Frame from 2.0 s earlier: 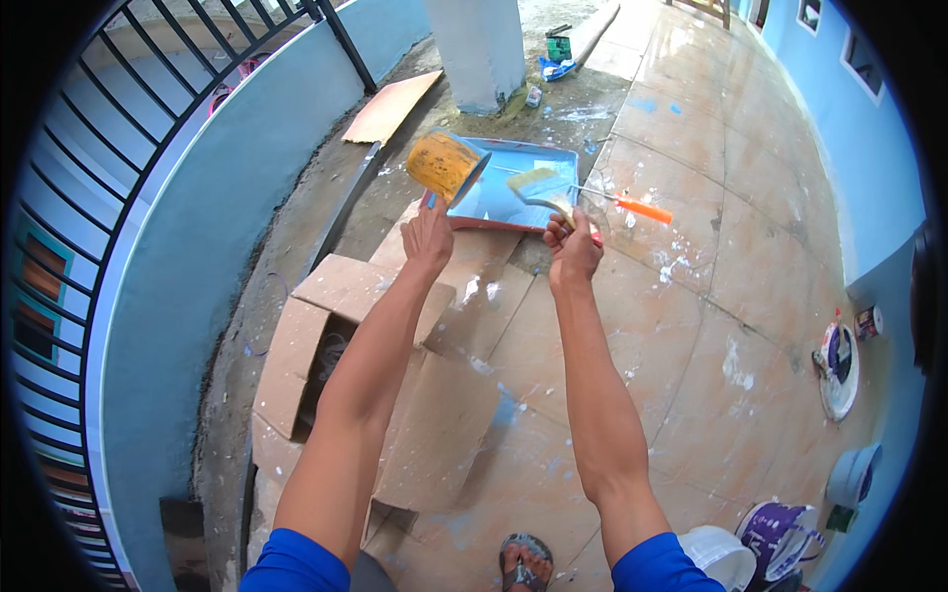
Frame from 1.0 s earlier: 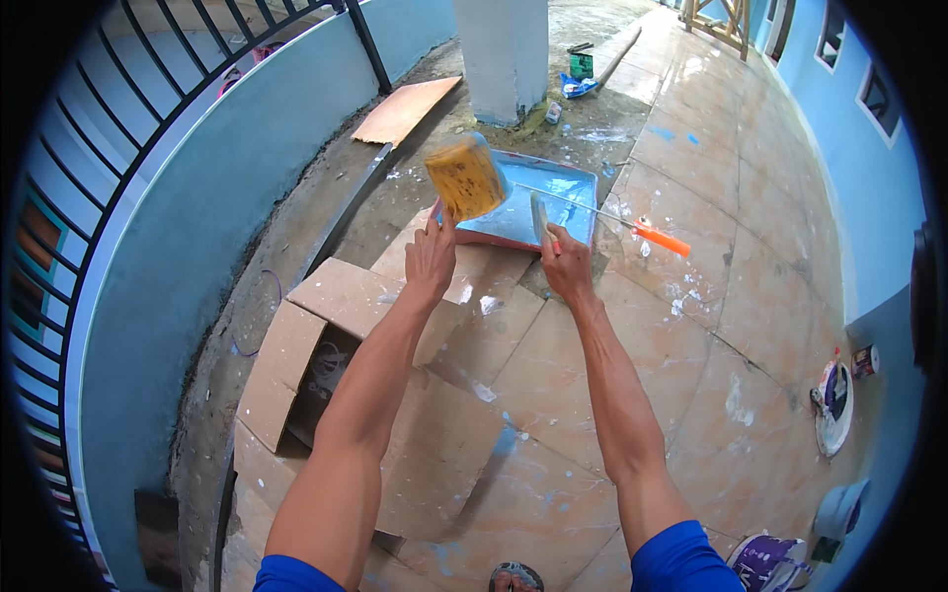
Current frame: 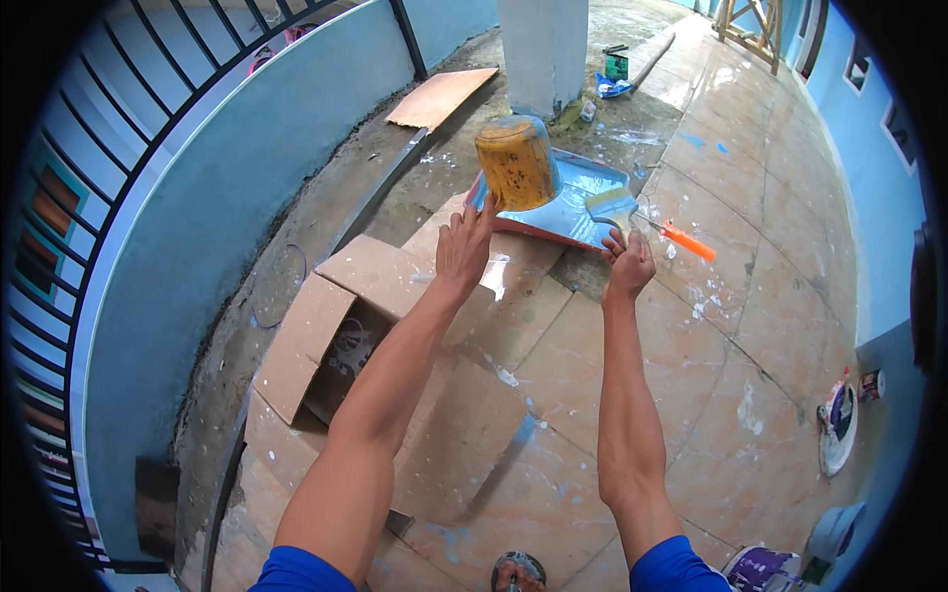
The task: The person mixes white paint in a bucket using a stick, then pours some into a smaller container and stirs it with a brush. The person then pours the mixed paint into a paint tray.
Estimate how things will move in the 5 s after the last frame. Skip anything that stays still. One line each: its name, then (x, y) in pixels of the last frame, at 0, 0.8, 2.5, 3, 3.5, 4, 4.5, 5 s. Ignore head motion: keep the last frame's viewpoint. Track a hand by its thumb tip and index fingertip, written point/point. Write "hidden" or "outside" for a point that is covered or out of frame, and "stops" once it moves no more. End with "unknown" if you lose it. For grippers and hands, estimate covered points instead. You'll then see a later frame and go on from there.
orange and blue plastic dipper: (517, 163) (464, 144) (605, 50) outside outside outside outside outside
wide paint brush: (613, 209) (609, 194) (661, 25) outside outside outside outside outside
left hand: (475, 232)/(488, 192) (477, 221)/(465, 188) (660, 70)/(660, 74) outside outside outside outside outside
right hand: (634, 232)/(629, 225) (610, 236)/(614, 236) (692, 28)/(704, 52) outside outside outside outside outside

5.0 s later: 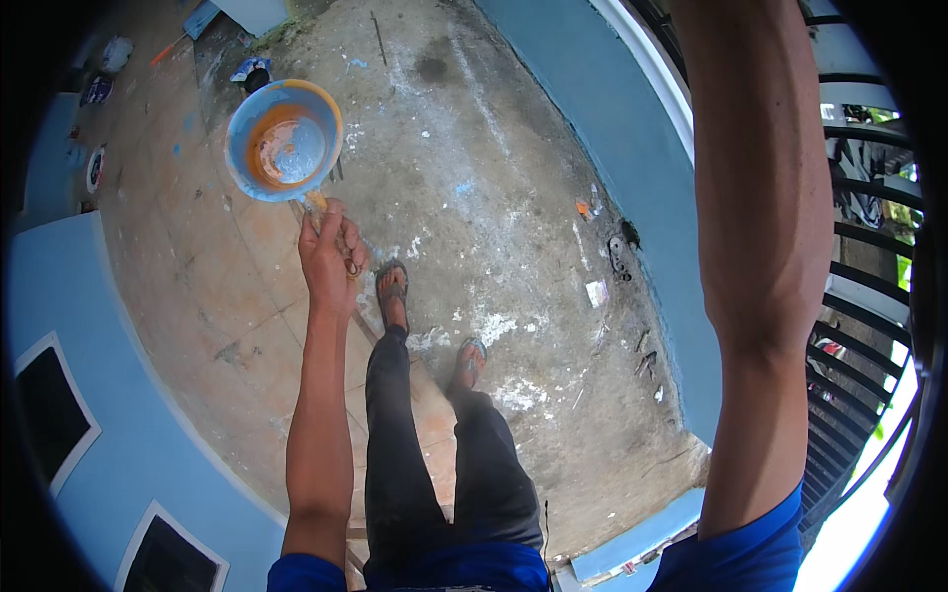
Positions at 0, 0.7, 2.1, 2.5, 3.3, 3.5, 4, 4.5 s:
orange and blue plastic dipper: (284, 142) (407, 265) (380, 269) (393, 248) (336, 261) (382, 292) (353, 209) (360, 246)
wide paint brush: (534, 225) (552, 300) (383, 94) (592, 357) (589, 384) (588, 390) (561, 357) (526, 313)
left hand: (346, 205)/(349, 210) (429, 320)/(429, 322) (401, 322)/(403, 326) (397, 306)/(395, 303) (370, 310)/(371, 310) (404, 332)/(399, 326) (381, 260)/(383, 263) (381, 299)/(372, 296)
right hand: outside/(530, 10) (556, 328)/(565, 325) (428, 131)/(406, 90) (596, 351)/(597, 338) (513, 132)/(512, 126) (597, 380)/(599, 374) (350, 33)/(365, 19) (534, 332)/(539, 331)

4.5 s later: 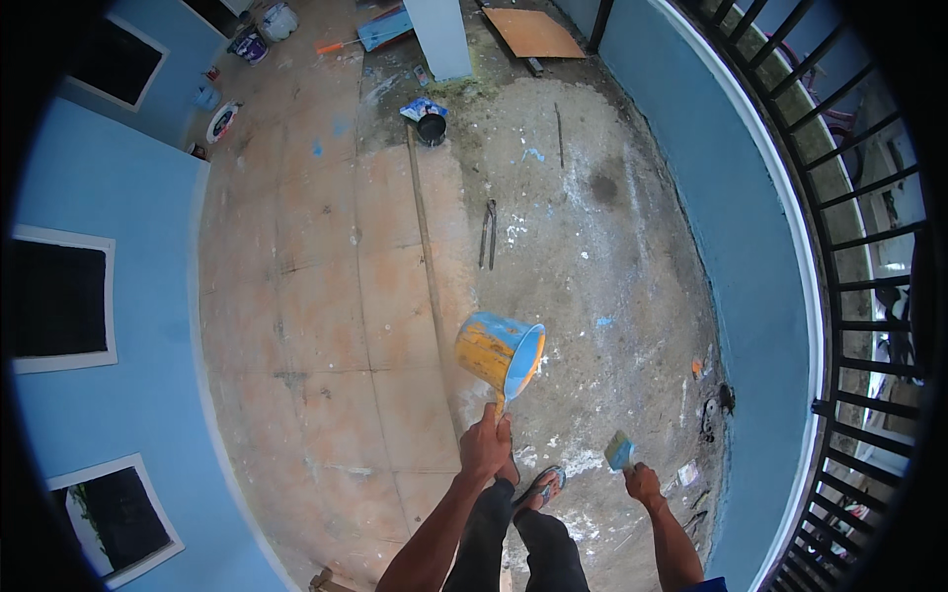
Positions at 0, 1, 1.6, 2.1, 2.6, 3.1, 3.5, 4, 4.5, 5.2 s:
orange and blue plastic dipper: (501, 354) (491, 119) (227, 24) outside outside outside outside outside outside (290, 7)
wide paint brush: (621, 454) (645, 325) (244, 3) outside outside outside outside outside outside (273, 15)
left hand: (508, 416)/(496, 408) (464, 173)/(463, 179) (223, 32)/(221, 41) outside outside outside outside outside outside (289, 1)/(291, 6)
right hand: (623, 474)/(627, 474) (631, 341)/(641, 358) (234, 10)/(236, 14) outside outside outside outside outside outside (284, 7)/(283, 10)

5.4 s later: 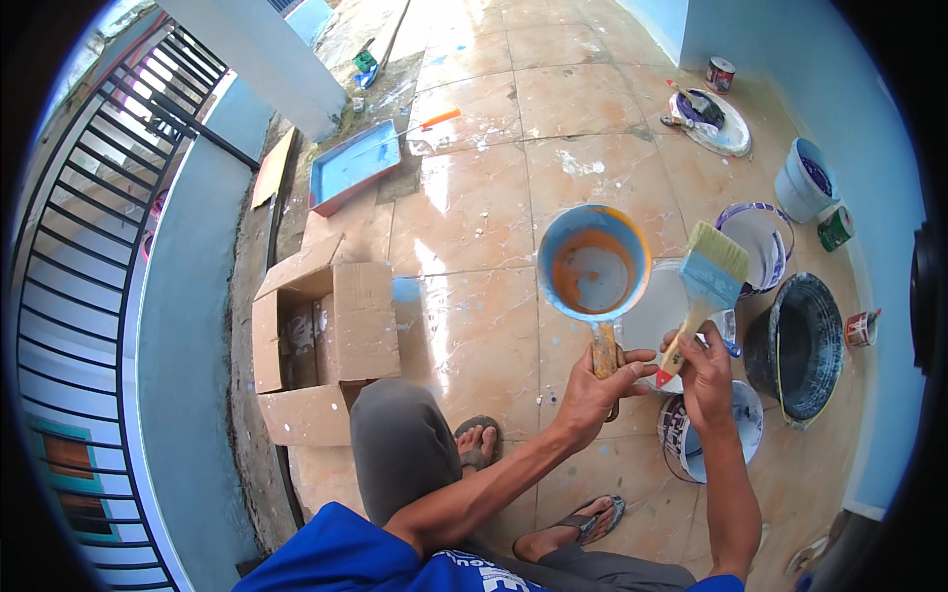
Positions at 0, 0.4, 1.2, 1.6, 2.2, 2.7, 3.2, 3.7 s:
orange and blue plastic dipper: (594, 262) (551, 284) (507, 289) (520, 294) (512, 293) (525, 296) (523, 303) (553, 364)
wide paint brush: (709, 280) (625, 305) (589, 306) (600, 320) (593, 314) (603, 323) (603, 334) (621, 413)
blue-handled ladle: (715, 339) (715, 339) (706, 298) (707, 277) (715, 319) (709, 338) (695, 337) (706, 332)
left hand: (639, 363)/(629, 347) (599, 372)/(592, 360) (558, 368)/(546, 355) (565, 377)/(551, 372) (563, 373)/(554, 353) (568, 378)/(559, 361) (567, 395)/(557, 386) (574, 453)/(567, 450)
right hand: (678, 343)/(679, 329) (615, 362)/(604, 358) (706, 296)/(711, 297) (702, 274)/(708, 276) (746, 314)/(743, 319) (716, 338)/(719, 339) (734, 336)/(732, 343) (727, 342)/(732, 340)

